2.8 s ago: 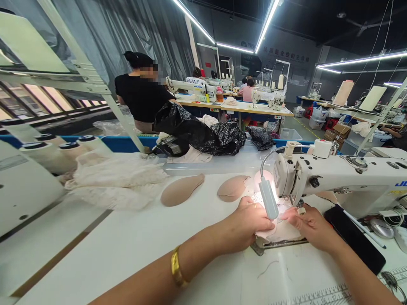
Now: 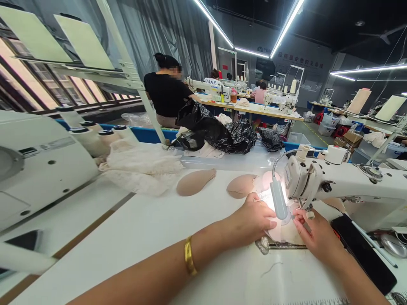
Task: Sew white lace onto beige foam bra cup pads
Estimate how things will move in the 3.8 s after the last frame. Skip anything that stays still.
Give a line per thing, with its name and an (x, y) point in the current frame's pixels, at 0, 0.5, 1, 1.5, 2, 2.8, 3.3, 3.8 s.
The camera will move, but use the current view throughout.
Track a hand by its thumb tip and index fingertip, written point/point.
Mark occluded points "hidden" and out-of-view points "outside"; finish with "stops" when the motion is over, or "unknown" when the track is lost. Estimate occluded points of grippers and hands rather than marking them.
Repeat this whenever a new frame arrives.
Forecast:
foam bra cup with white lace attached: (280, 217) (276, 212) (271, 198) (268, 194) (261, 198) (261, 205) (258, 204) (259, 198)
left hand: (263, 226)/(264, 231) (270, 237)/(265, 243) (273, 219)/(271, 225) (265, 175)/(265, 177) (249, 173)/(256, 167) (259, 234)/(266, 239) unknown
right hand: (298, 220)/(293, 218) (289, 236)/(285, 242) (289, 227)/(284, 228) stops

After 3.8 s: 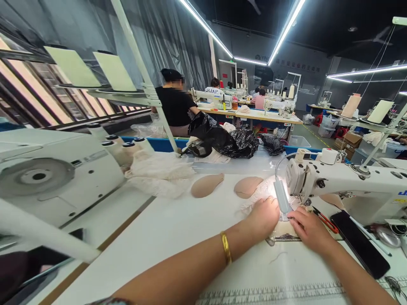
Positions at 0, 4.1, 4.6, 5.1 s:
bundle of white lace pieces: (160, 174) (160, 174) (152, 164) (108, 235)
left hand: (273, 218)/(275, 222) (105, 272)/(141, 248) (114, 154)/(124, 158) (93, 77)/(98, 88)

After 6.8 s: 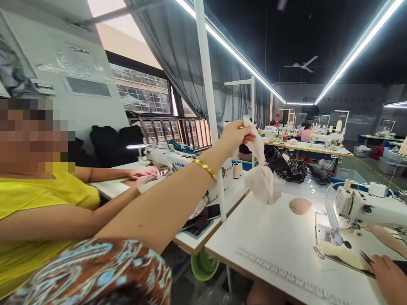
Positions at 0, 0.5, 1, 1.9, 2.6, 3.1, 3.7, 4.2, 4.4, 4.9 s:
bundle of white lace pieces: (261, 174) (256, 211) (267, 227) (264, 242) (270, 235) (265, 224) (260, 203) (250, 194) (257, 193) (259, 204)
single white lace piece: hidden hidden hidden hidden hidden hidden hidden (296, 168) (293, 166) (288, 243)
orange-handled thread snips: (371, 262) (296, 202) (294, 195) (291, 185) (282, 183) (285, 183) (301, 162) (321, 165) (320, 161) (307, 191)
left hand: (256, 129)/(251, 129) (268, 145)/(266, 149) (264, 210)/(260, 219) (273, 214)/(270, 218) unknown
right hand: (370, 264)/(371, 267) (281, 200)/(286, 189) (285, 176)/(292, 187) (282, 181)/(284, 192) (273, 182)/(279, 191) (276, 177)/(288, 189) (289, 157)/(297, 169) (311, 156)/(314, 169) (308, 154)/(313, 167) (299, 186)/(300, 196)

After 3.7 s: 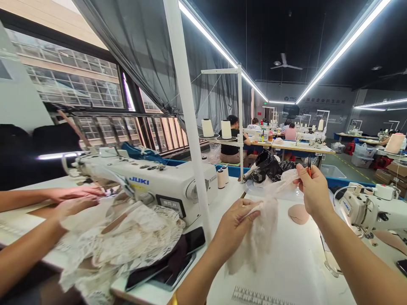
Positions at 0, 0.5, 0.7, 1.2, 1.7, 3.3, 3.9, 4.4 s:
bundle of white lace pieces: (262, 222) (247, 211) (253, 206) (257, 219) stops
single white lace piece: hidden (303, 174) (303, 174) (306, 271) (298, 283) (309, 269) (323, 265) (323, 272)
orange-handled thread snips: (310, 168) (331, 170) (335, 167) (319, 201) (316, 249) outside stops
left hand: (259, 211)/(263, 210) (224, 188)/(228, 187) (243, 188)/(240, 184) (311, 250)/(301, 253) (305, 267)/(310, 243) unknown
right hand: (297, 163)/(303, 176) (321, 160)/(322, 175) (324, 160)/(325, 174) (307, 195)/(307, 206) (312, 252)/(312, 258) (321, 253)/(316, 265) (337, 249)/(331, 253) (354, 250)/(336, 255)

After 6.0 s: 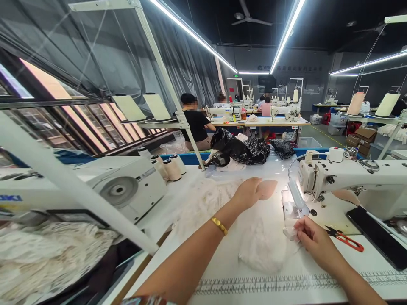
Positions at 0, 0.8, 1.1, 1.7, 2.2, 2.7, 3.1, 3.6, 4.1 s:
single white lace piece: (267, 244) (272, 246) (277, 253) (285, 226) (270, 214) (266, 213) (265, 213) (275, 204) (275, 202)
beige foam bra cup pad: (266, 189) (272, 214) (284, 235) (286, 218) (286, 218) (285, 217) (287, 217) (290, 211) (289, 208)
left hand: (262, 191)/(264, 185) (271, 208)/(266, 212) (276, 228)/(273, 232) (270, 225)/(273, 227) (283, 226)/(282, 232) (283, 218)/(285, 228) (291, 219)/(288, 229) (296, 216)/(291, 222) (297, 213)/(294, 218)
right hand: (296, 232)/(296, 232) (296, 222)/(296, 222) (297, 225)/(296, 218) (302, 228)/(295, 216) (304, 222)/(295, 227) (303, 221)/(299, 229) (304, 217)/(303, 227) stops

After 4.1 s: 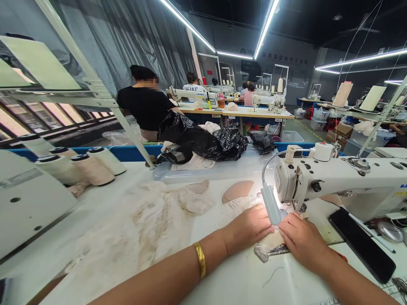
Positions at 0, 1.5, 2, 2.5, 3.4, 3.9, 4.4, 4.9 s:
single white lace piece: (249, 212) (251, 208) (251, 233) (251, 281) (255, 285) (260, 272) (275, 281) (279, 280)
beige foam bra cup pad: (266, 220) (260, 216) (259, 250) outside (264, 303) (268, 292) (277, 247) (279, 247)
left hand: (275, 227)/(271, 233) (265, 213)/(266, 216) unknown

